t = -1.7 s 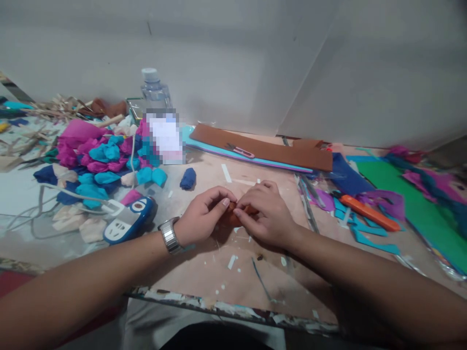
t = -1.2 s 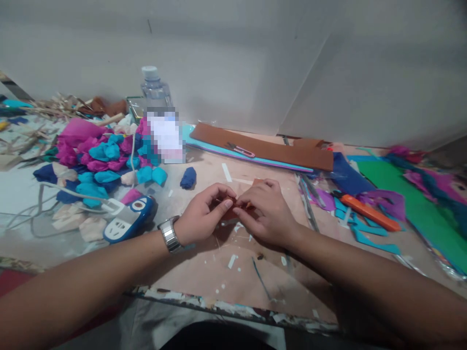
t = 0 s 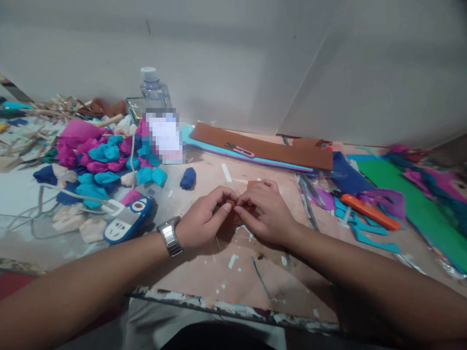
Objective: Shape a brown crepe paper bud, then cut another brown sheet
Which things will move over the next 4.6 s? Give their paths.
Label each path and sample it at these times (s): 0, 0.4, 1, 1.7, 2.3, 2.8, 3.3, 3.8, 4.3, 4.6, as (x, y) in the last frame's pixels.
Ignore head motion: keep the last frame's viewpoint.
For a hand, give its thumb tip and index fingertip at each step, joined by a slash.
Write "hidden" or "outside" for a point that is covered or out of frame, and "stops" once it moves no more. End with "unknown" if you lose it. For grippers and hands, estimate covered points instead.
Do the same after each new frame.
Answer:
brown crepe paper bud: (239, 208) (240, 207) (239, 205) (236, 204) (235, 203) (232, 202) (235, 203) (238, 202) (236, 207) (233, 190)
left hand: (233, 204)/(238, 202) (235, 209)/(243, 196) (234, 207)/(243, 194) (235, 217)/(244, 185) (233, 210)/(234, 183) (231, 206)/(233, 186) (231, 203)/(234, 188) (230, 200)/(233, 200) (233, 200)/(233, 199) (221, 186)/(217, 184)
right hand: (236, 207)/(240, 208) (234, 208)/(241, 209) (235, 208)/(240, 208) (240, 205)/(234, 198) (236, 206)/(232, 199) (236, 206)/(231, 198) (234, 206)/(234, 200) (236, 205)/(238, 206) (237, 205)/(238, 199) (248, 193)/(258, 162)

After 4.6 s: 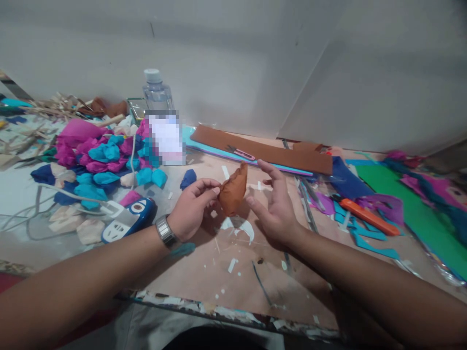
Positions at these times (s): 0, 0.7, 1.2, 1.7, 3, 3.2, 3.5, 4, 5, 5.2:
brown crepe paper bud: (233, 193) (240, 190) (241, 196) (239, 217) (233, 210) (233, 210) (235, 206) (244, 198) (237, 202) (235, 202)
left hand: (222, 189)/(217, 187) (224, 198)/(224, 189) (225, 203)/(229, 192) (231, 214)/(237, 203) (233, 203)/(234, 192) (233, 203)/(234, 192) (233, 202)/(237, 192) (237, 207)/(242, 193) (241, 210)/(235, 200) (238, 203)/(232, 198)
right hand: (248, 196)/(260, 166) (242, 201)/(242, 201) (258, 185)/(265, 184) (237, 212)/(238, 208) (237, 208)/(241, 211) (236, 208)/(240, 211) (237, 206)/(238, 205) stops

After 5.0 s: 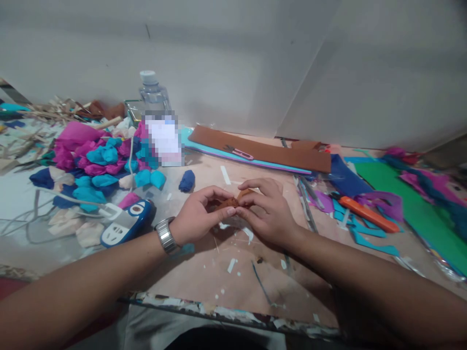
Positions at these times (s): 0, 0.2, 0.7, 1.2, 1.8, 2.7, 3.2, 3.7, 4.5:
left hand: (239, 210)/(233, 200) (236, 204)/(231, 199) (236, 202)/(236, 200) (236, 208)/(232, 200) (234, 201)/(231, 199) (236, 203)/(238, 205) (236, 219)/(234, 221) (228, 202)/(227, 204) (227, 209)/(226, 209)
right hand: (235, 207)/(240, 207) (236, 206)/(238, 207) (234, 207)/(238, 203) (235, 207)/(238, 201) (239, 205)/(235, 205) (239, 208)/(227, 200) (243, 202)/(236, 195) (253, 194)/(244, 185) (254, 192)/(245, 186)

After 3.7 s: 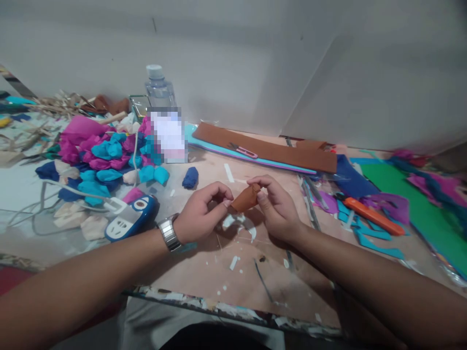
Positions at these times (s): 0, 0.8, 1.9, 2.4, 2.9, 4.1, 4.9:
brown crepe paper bud: (245, 198) (246, 198) (236, 209) (236, 214) (233, 214) (236, 212) (229, 220)
left hand: (232, 200)/(231, 201) (231, 206)/(230, 206) (238, 201)/(237, 196) (239, 205)/(237, 199) (238, 202)/(237, 199) (238, 204)/(240, 190) (237, 205)/(240, 182)
right hand: (257, 192)/(248, 183) (258, 190)/(249, 184) (242, 204)/(244, 203) (241, 203)/(244, 206) (242, 203)/(243, 207) (242, 203)/(243, 207) (238, 213)/(225, 203)

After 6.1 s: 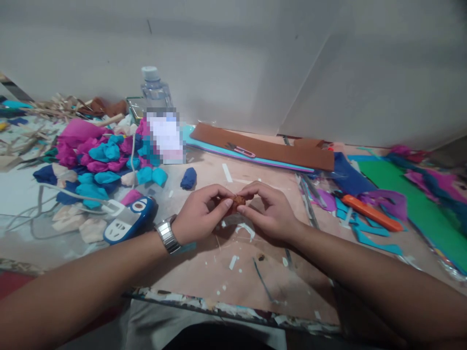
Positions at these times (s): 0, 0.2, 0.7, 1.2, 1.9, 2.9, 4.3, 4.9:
left hand: (235, 200)/(236, 201) (238, 211)/(242, 205) (243, 220)/(238, 213) (240, 221)/(234, 223) (243, 224)/(238, 229) (238, 213)/(233, 218) (235, 209)/(232, 221) (238, 208)/(231, 208)
right hand: (238, 206)/(239, 198) (241, 202)/(240, 195) (238, 205)/(237, 196) (237, 206)/(238, 200) (238, 205)/(241, 204) (233, 207)/(235, 206) (233, 208)/(232, 208) (232, 209)/(231, 210)

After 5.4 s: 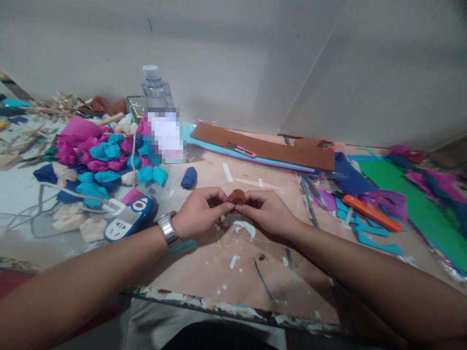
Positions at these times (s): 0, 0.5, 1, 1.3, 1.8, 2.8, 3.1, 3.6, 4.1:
brown crepe paper bud: (236, 198) (235, 197) (231, 189) (231, 192) (231, 197) (236, 203) (237, 202) (237, 211) (239, 218)
left hand: (236, 205)/(228, 209) (237, 207)/(230, 215) (238, 198)/(232, 209) (239, 202)/(233, 211) (236, 208)/(233, 217) (239, 216)/(233, 224) (238, 214)/(230, 223) (232, 213)/(229, 217) (236, 207)/(232, 213)
right hand: (233, 207)/(232, 208) (234, 205)/(235, 211) (240, 204)/(232, 201) (238, 204)/(234, 204) (236, 207)/(243, 202) (234, 211)/(247, 196) (236, 212)/(240, 184) (234, 214)/(235, 215) (234, 208)/(238, 209)

